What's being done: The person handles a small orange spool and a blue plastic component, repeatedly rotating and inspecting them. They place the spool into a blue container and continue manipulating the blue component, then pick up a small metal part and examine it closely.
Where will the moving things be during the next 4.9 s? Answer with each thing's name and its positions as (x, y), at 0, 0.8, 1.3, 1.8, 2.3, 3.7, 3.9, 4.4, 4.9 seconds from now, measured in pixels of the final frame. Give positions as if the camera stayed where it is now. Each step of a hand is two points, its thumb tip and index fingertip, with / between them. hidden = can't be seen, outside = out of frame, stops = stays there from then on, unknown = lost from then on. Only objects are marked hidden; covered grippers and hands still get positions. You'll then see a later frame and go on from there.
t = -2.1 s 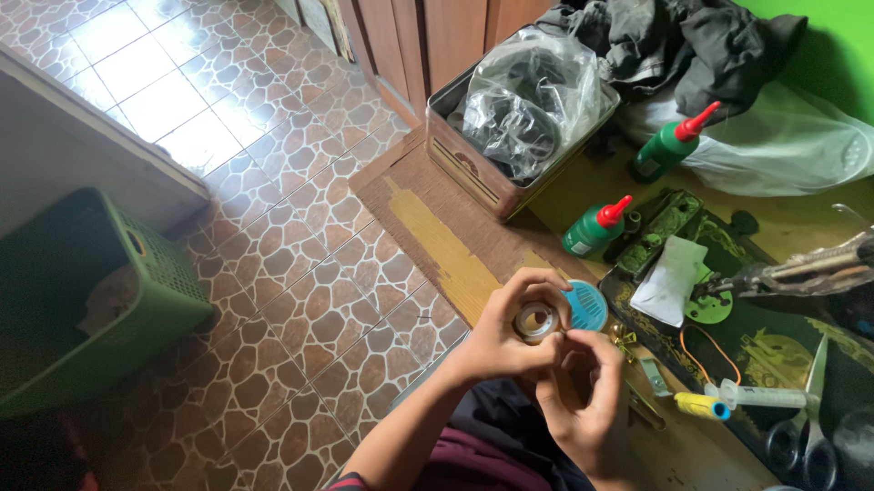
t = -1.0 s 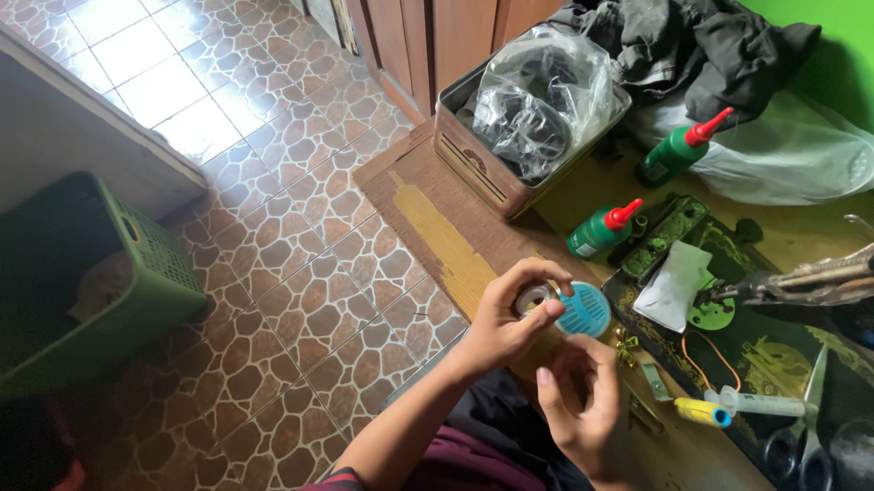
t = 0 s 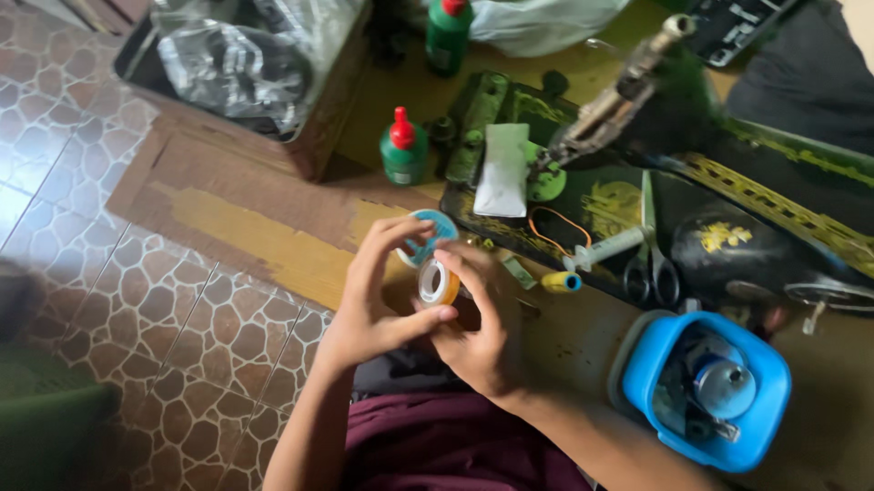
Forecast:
small orange tape roll: (437, 282) (448, 280) (438, 272) (440, 274) (436, 278) (445, 277) (443, 278) (427, 279) (425, 268)
left hand: (453, 312)/(423, 223) (441, 303)/(440, 240) (438, 304)/(435, 243) (437, 304)/(438, 249) (430, 305)/(438, 250) (443, 306)/(440, 240) (443, 305)/(437, 242) (437, 307)/(425, 242) (412, 282)/(396, 263)
right hand: (418, 301)/(442, 255) (430, 289)/(452, 249) (423, 295)/(465, 236) (426, 293)/(462, 242) (416, 308)/(457, 245) (429, 296)/(455, 261) (429, 299)/(447, 266) (424, 302)/(456, 240) (423, 288)/(431, 272)

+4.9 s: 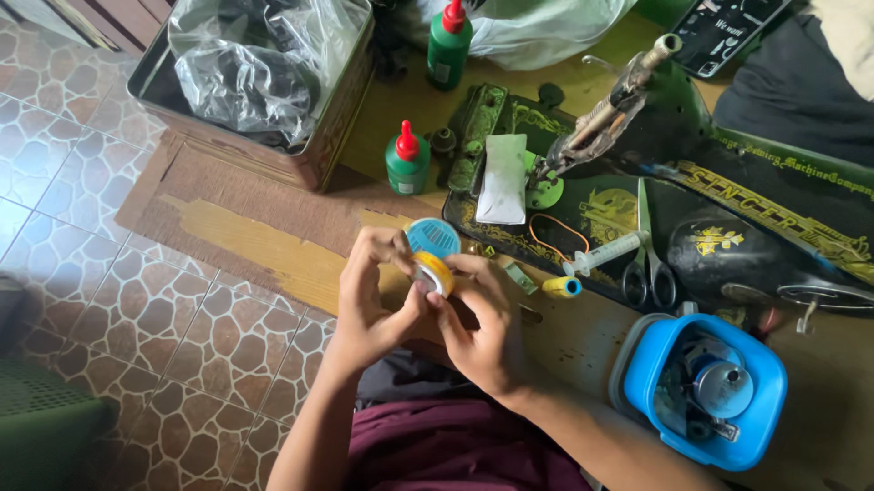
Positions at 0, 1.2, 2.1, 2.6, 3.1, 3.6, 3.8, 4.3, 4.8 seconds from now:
small orange tape roll: (432, 274) (442, 276) (448, 271) (455, 286) (458, 287) (458, 287) (459, 287) (462, 282) (456, 280)
left hand: (418, 288)/(404, 269) (447, 303)/(410, 266) (450, 308)/(432, 258) (455, 317)/(452, 256) (448, 313)/(459, 260) (450, 314)/(459, 262) (449, 313)/(460, 261) (453, 308)/(462, 255) (453, 310)/(453, 246)
right hand: (429, 293)/(437, 278) (436, 311)/(464, 251) (444, 303)/(462, 249) (457, 309)/(461, 252) (458, 308)/(465, 255) (457, 310)/(463, 257) (458, 308)/(464, 255) (463, 300)/(466, 250) (454, 309)/(460, 248)

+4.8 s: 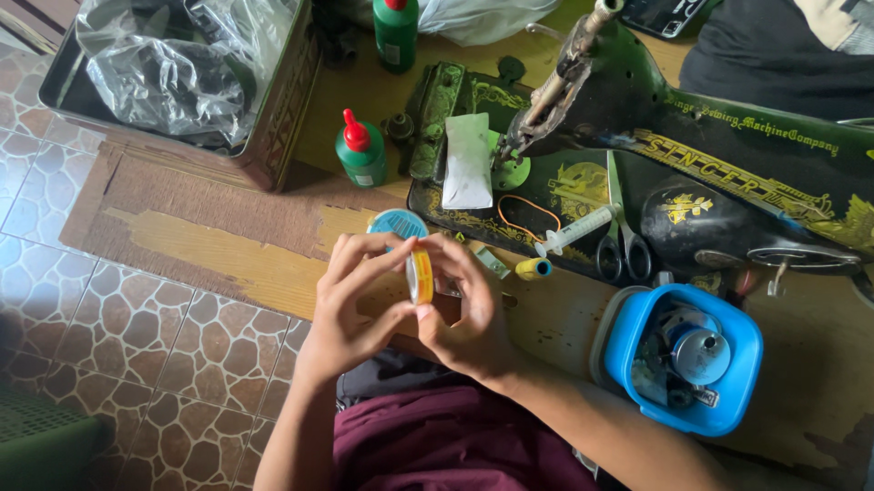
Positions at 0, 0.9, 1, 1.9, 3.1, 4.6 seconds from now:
small orange tape roll: (419, 276) (417, 275) (417, 277) (426, 285) (751, 379) (726, 365)
left hand: (420, 307)/(410, 241) (404, 301)/(398, 246) (403, 302)/(397, 251) (399, 293)/(396, 265) (692, 439)/(735, 378) (526, 289)/(529, 248)
right hand: (420, 306)/(422, 241) (417, 301)/(415, 243) (416, 302)/(416, 243) (415, 313)/(443, 253) (720, 402)/(792, 377) (627, 408)/(637, 402)

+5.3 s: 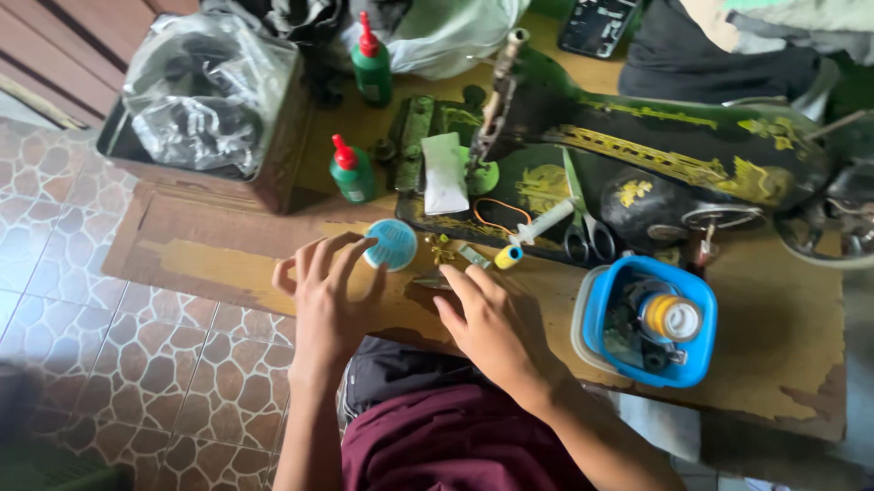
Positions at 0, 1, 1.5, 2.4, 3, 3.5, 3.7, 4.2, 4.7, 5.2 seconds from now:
round blue needle case: (389, 244) (383, 257) (375, 278) (396, 275) (399, 273) (380, 279) (360, 284) (350, 303) (361, 298) (354, 291)
left hand: (381, 270)/(371, 239) (389, 289)/(365, 241) (383, 299)/(312, 265) (358, 292)/(337, 263) (382, 298)/(348, 266) (373, 299)/(330, 261) (349, 304)/(310, 262) (343, 315)/(312, 265) (380, 330)/(319, 262) (373, 315)/(307, 256)
right hand: (439, 298)/(445, 268) (386, 248)/(385, 239) (378, 267)/(380, 237) (391, 250)/(379, 235) (394, 245)/(382, 230) (374, 263)/(366, 235) (348, 297)/(349, 240) (339, 306)/(336, 271) (343, 293)/(331, 264) (346, 291)/(331, 262)

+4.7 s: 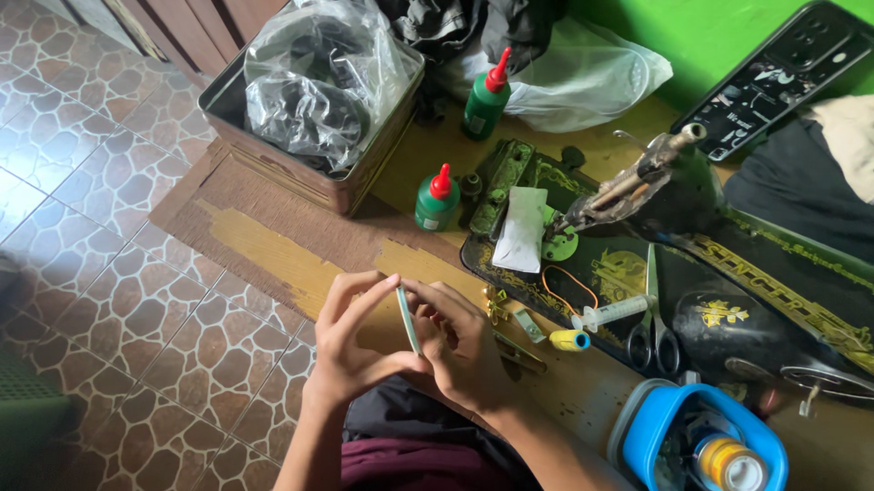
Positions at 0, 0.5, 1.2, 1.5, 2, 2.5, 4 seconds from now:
round blue needle case: (407, 319) (402, 311) (415, 310) (418, 312) (427, 306) stops
left hand: (429, 364)/(391, 278) (428, 349)/(381, 269) (421, 341)/(409, 268) (429, 346)/(409, 270) (427, 340)/(405, 277) (443, 343)/(404, 268) (441, 333)/(414, 271)
right hand: (414, 322)/(401, 283) (416, 321)/(400, 281) (429, 291)/(428, 275) (431, 290)/(430, 272) (442, 287)/(447, 271) (446, 288)/(451, 273) (460, 282)/(462, 279)

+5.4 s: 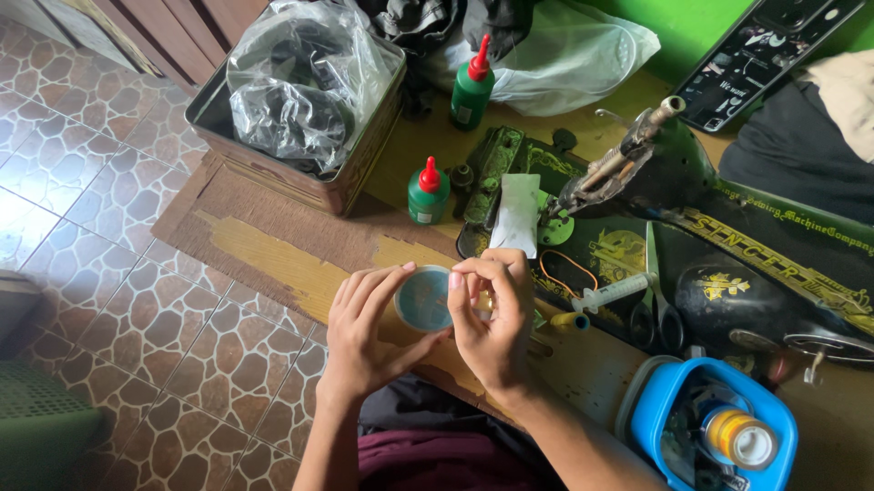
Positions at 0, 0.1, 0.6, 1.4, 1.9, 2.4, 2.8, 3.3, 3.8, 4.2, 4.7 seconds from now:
left hand: (441, 327)/(407, 263) (440, 329)/(408, 264) (441, 329)/(407, 263) (436, 319)/(412, 264) (427, 312)/(408, 262) (430, 310)/(421, 270) (430, 316)/(434, 279) (440, 330)/(429, 273) (450, 330)/(420, 265) (437, 318)/(419, 264) (434, 318)/(398, 260)
right hand: (456, 273)/(459, 270) (457, 273)/(460, 270) (453, 276)/(456, 272) (448, 281)/(454, 267) (440, 284)/(445, 271) (438, 289)/(442, 272) (440, 292)/(445, 271) (447, 290)/(444, 270) (451, 291)/(436, 264) (455, 281)/(442, 260) (442, 282)/(449, 257)

